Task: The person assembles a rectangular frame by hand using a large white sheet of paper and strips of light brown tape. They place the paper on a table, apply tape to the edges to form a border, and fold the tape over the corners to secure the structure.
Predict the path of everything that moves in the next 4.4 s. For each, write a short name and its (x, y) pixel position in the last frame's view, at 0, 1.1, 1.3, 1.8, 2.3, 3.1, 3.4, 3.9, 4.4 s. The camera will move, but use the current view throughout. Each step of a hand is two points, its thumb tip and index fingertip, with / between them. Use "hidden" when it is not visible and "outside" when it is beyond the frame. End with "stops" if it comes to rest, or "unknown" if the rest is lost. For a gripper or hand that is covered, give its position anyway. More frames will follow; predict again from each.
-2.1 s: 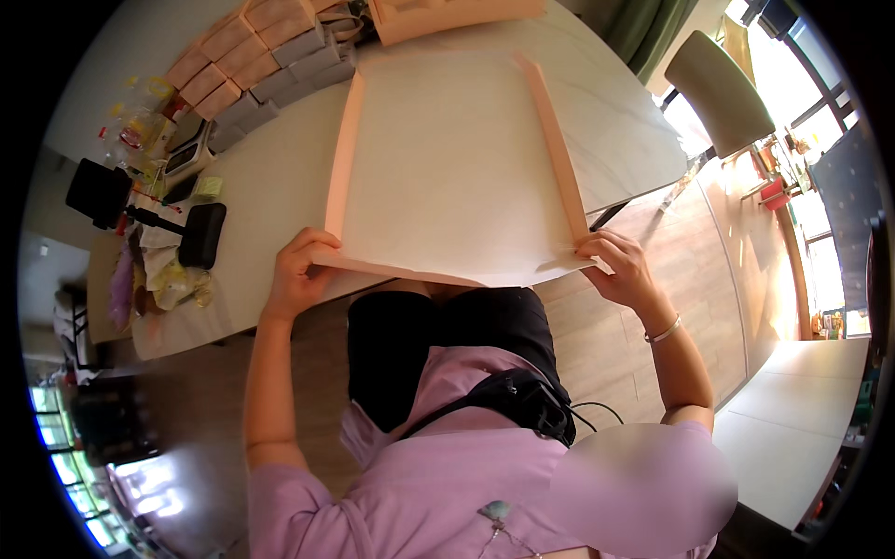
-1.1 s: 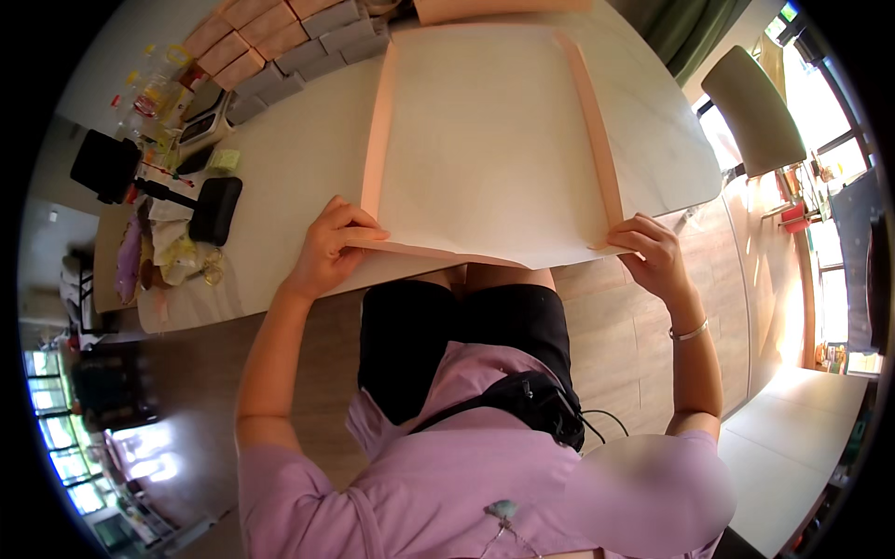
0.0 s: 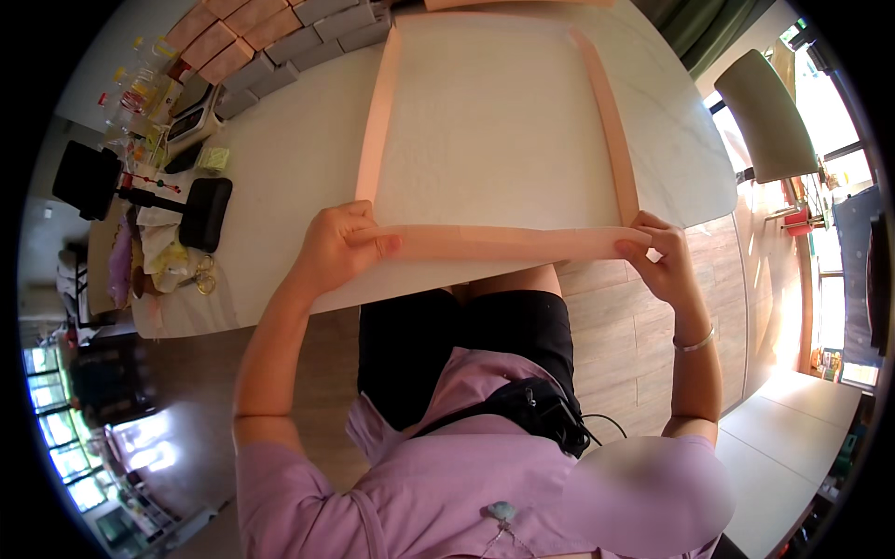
large white paper box sheet with peach folded edges: (495, 123) (495, 118) (496, 119) (498, 121) (502, 135) (494, 157) (492, 155) (490, 156) (508, 153)
left hand: (397, 246)/(385, 244) (394, 203)/(378, 220) (400, 202)/(378, 212) (418, 246)/(397, 218) (493, 270)/(509, 250) (506, 294)/(520, 284) (503, 299)/(516, 289) (505, 309)/(515, 293) (550, 306)/(551, 299)
right hand: (614, 243)/(618, 240) (613, 225)/(622, 231) (604, 230)/(618, 235) (601, 251)/(614, 244) (602, 274)/(601, 250) (610, 299)/(606, 289) (604, 300)/(605, 288) (610, 285)/(608, 282) (611, 286)/(612, 278)

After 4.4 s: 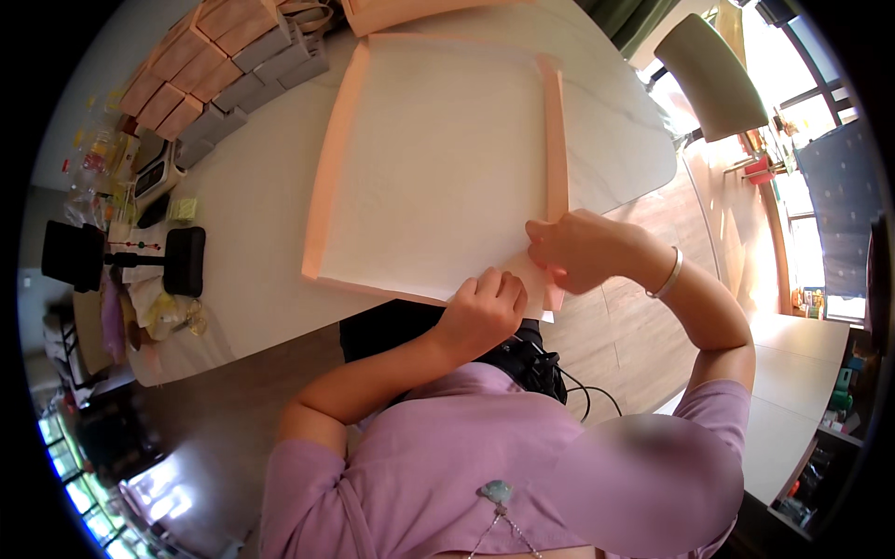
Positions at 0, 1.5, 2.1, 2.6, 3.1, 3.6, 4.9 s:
large white paper box sheet with peach folded edges: (446, 165) (451, 161) (460, 155) (483, 138) (473, 139) (472, 140) (459, 158)
left hand: (503, 296)/(503, 289) (533, 292)/(553, 274) (521, 294)/(524, 291) (510, 275)/(505, 272) (522, 275)/(510, 270) (521, 281)/(517, 272) (461, 278)/(475, 270)
right hand: (558, 269)/(557, 262) (564, 248)/(570, 232) (550, 260)/(554, 255) (541, 291)/(542, 267) (536, 278)/(547, 276) (540, 281)/(538, 273) (556, 302)/(542, 280)

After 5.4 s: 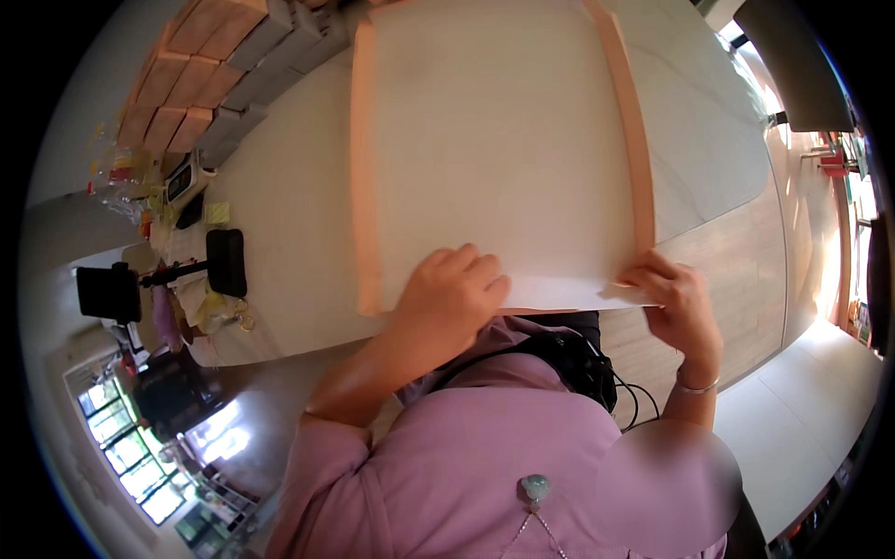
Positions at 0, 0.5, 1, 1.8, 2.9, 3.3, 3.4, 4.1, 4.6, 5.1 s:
large white paper box sheet with peach folded edges: (498, 140) (504, 147) (507, 156) (504, 162) (509, 173) (502, 171) (502, 172) (494, 167) (496, 165) (493, 156)
left hand: (477, 300)/(494, 288) (379, 262)/(402, 258) (401, 252)/(411, 248) (402, 267)/(408, 267) (414, 281)/(418, 278) (408, 278)/(418, 276) (407, 280)/(417, 278) (417, 302)/(412, 294) (429, 298)/(414, 296) (433, 311)/(433, 305)
right hand: (650, 299)/(627, 282) (676, 270)/(660, 257) (629, 263)/(630, 229) (427, 255)/(428, 230) (443, 299)/(436, 280) (434, 302)/(430, 298) (431, 299)/(429, 296) (477, 342)/(480, 331) (481, 338)/(483, 341) (487, 326)/(478, 323)

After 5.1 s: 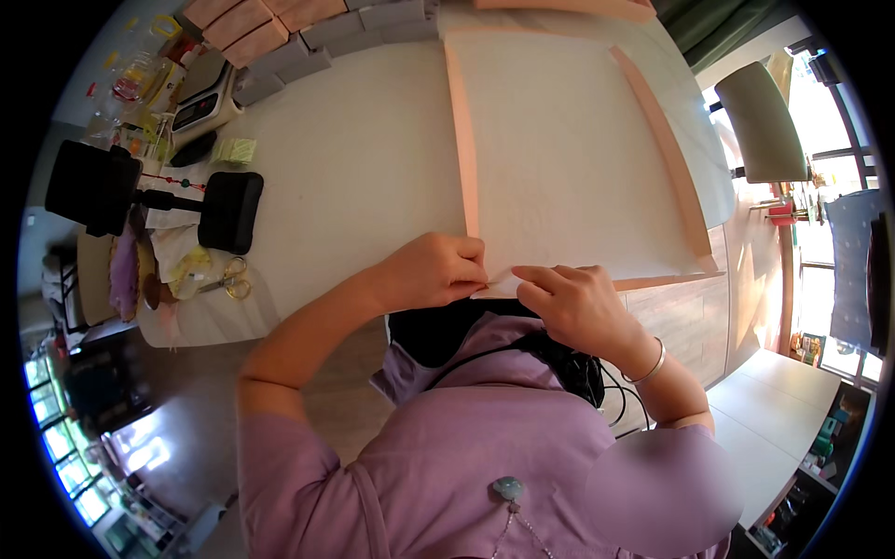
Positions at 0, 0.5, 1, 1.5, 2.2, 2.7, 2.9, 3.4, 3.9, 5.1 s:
large white paper box sheet with peach folded edges: (568, 154) (562, 154) (554, 170) (551, 175) stops
left hand: (477, 290)/(480, 283) (478, 297)/(473, 282) (464, 310)/(464, 298) (467, 307)/(463, 293) (442, 307)/(455, 295) (451, 291)/(449, 288) (451, 290)/(450, 287) (454, 282)/(451, 274) (460, 276)/(457, 273) (465, 286)/(450, 283)
right hand: (541, 300)/(537, 294) (538, 294)/(537, 284) (547, 312)/(548, 306) (530, 312)/(532, 307) (535, 314)/(534, 307) (532, 324)/(537, 319) stops

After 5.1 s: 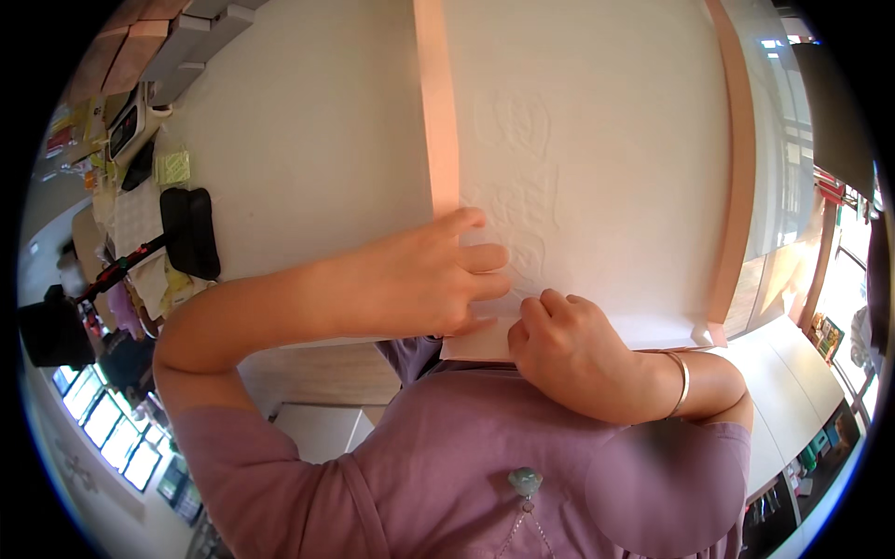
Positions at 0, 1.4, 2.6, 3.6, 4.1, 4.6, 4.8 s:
large white paper box sheet with peach folded edges: (590, 157) (599, 135) (601, 128) (612, 99) (630, 106) (623, 105) (622, 102)
left hand: (463, 310)/(445, 309) (470, 310)/(446, 308) (487, 320)/(444, 302) (506, 293)/(464, 276) (512, 273)/(459, 275) (517, 276)/(468, 265) (514, 268)/(469, 257)
right hand: (546, 351)/(547, 346) (624, 315)/(623, 315) (682, 307)/(684, 307) (686, 264)/(685, 256) (585, 286)/(608, 270) (553, 275)/(575, 272) (552, 264)/(564, 256)

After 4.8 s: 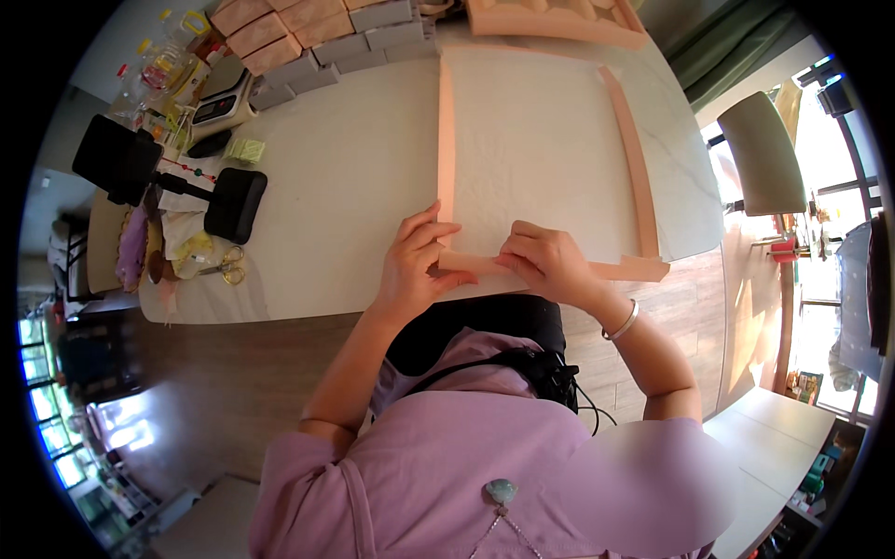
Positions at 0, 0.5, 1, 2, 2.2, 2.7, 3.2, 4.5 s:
large white paper box sheet with peach folded edges: (538, 151) (542, 150) (542, 149) (534, 161) (525, 170) (526, 183) (526, 196) (528, 185)
left hand: (474, 276)/(442, 261) (466, 266)/(446, 222) (476, 269)/(483, 247) (463, 275)/(470, 250) (445, 278)/(452, 254) (456, 307)/(437, 262) (448, 298)/(453, 267) (480, 300)/(485, 261)
right hand: (501, 261)/(509, 258) (495, 245)/(510, 254) (494, 245)/(509, 250) (627, 314)/(637, 271) (614, 316)/(613, 286) (607, 329)/(592, 307) (594, 333)/(599, 330) (598, 319)/(607, 312)

